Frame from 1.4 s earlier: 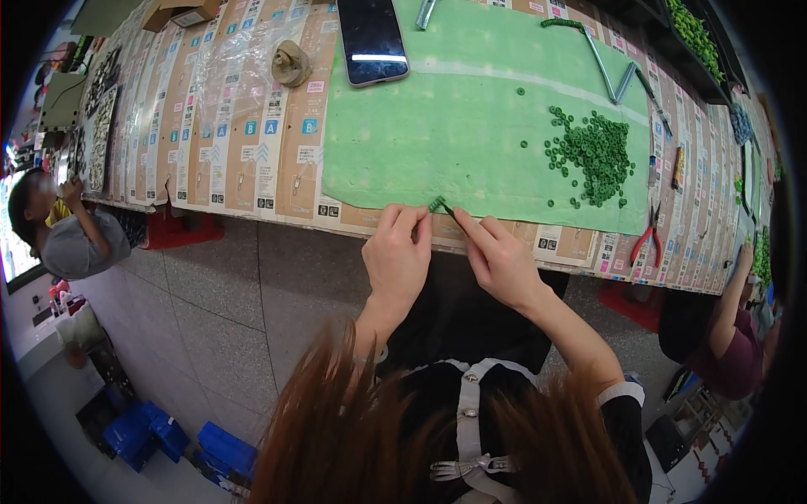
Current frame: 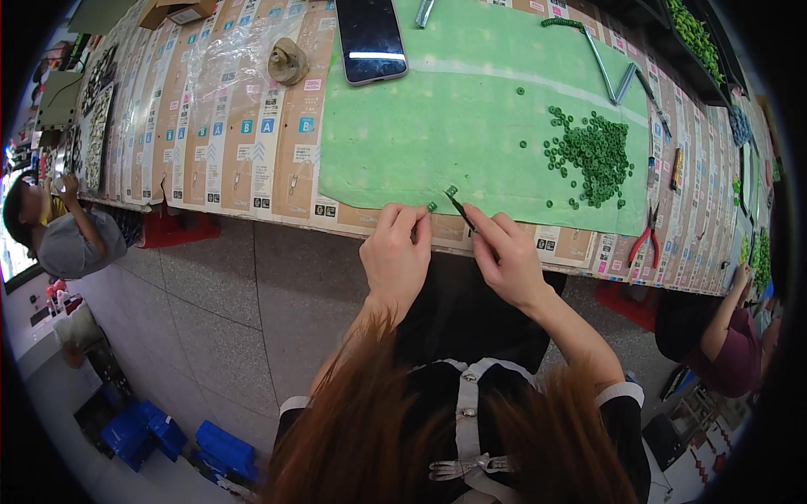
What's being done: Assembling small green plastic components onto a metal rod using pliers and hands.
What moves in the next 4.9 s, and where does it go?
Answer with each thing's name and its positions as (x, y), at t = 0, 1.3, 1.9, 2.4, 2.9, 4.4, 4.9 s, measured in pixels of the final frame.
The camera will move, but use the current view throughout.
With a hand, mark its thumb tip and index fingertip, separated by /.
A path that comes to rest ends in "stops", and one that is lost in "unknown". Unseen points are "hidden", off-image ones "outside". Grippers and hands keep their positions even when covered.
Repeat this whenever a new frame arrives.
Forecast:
black craft knife: (463, 214) (461, 215) (450, 213) (458, 232) (451, 211) (444, 210) (438, 217)
right hand: (479, 240)/(469, 209) (474, 237)/(463, 204) (470, 245)/(453, 210) (481, 263)/(464, 229) (471, 239)/(456, 207) (462, 242)/(451, 207) (460, 262)/(447, 215)

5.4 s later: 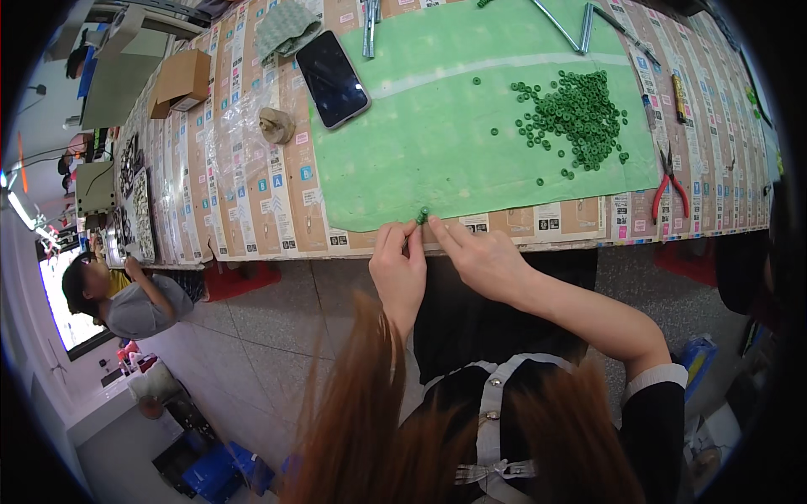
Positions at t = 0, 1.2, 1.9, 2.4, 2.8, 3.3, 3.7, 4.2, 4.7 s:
black craft knife: (429, 220) (443, 230) (429, 228) hidden hidden hidden hidden hidden (431, 227)

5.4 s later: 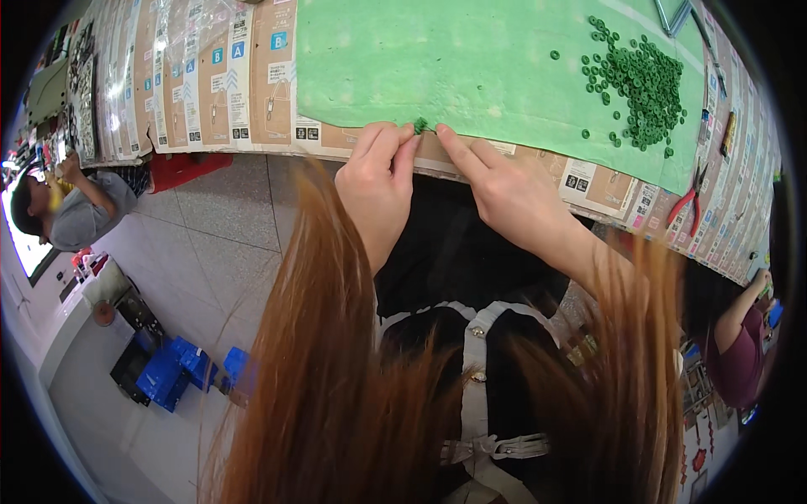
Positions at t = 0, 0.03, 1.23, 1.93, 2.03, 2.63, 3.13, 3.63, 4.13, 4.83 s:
metal rod with green rings: (414, 132) (416, 131) (413, 136) (418, 138) (412, 138) (403, 142) (403, 143) (408, 144) (392, 137) (410, 140)
black craft knife: (434, 131) (436, 130) (437, 135) (433, 134) (428, 133) (434, 134) (429, 132) (450, 149) (464, 132) (469, 150)
right hand: (479, 177)/(442, 130) (480, 179)/(445, 130) (473, 173)/(445, 131) (471, 190)/(445, 133) (469, 188)/(442, 130) (464, 172)/(443, 126) (467, 184)/(440, 134) (464, 170)/(452, 133) (467, 168)/(461, 142) (480, 165)/(477, 146)

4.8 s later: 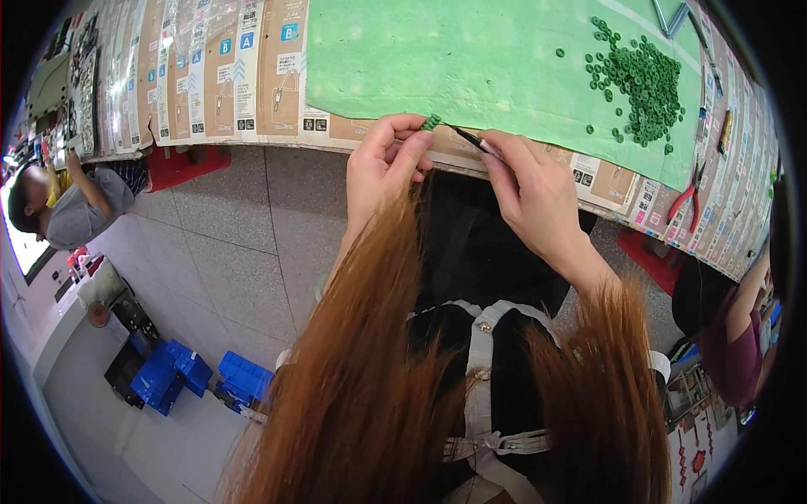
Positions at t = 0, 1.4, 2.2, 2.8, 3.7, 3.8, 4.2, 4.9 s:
metal rod with green rings: (420, 134) (424, 138) (429, 123) (433, 121) (429, 117) (430, 120) stops
black craft knife: (479, 144) (497, 137) (456, 124) (451, 125) (447, 123) (449, 125) (458, 128) (448, 127)
left hand: (426, 134)/(424, 123) (436, 147)/(429, 126) (428, 135)/(427, 119) (427, 131)/(430, 119) (429, 124)/(425, 111) (432, 126)/(427, 114) stops
right hand: (490, 159)/(488, 140) (500, 153)/(496, 123) (485, 172)/(467, 119) (480, 181)/(459, 123) (478, 174)/(457, 119) (477, 177)/(458, 122) (475, 176)/(466, 121) (479, 184)/(456, 127)

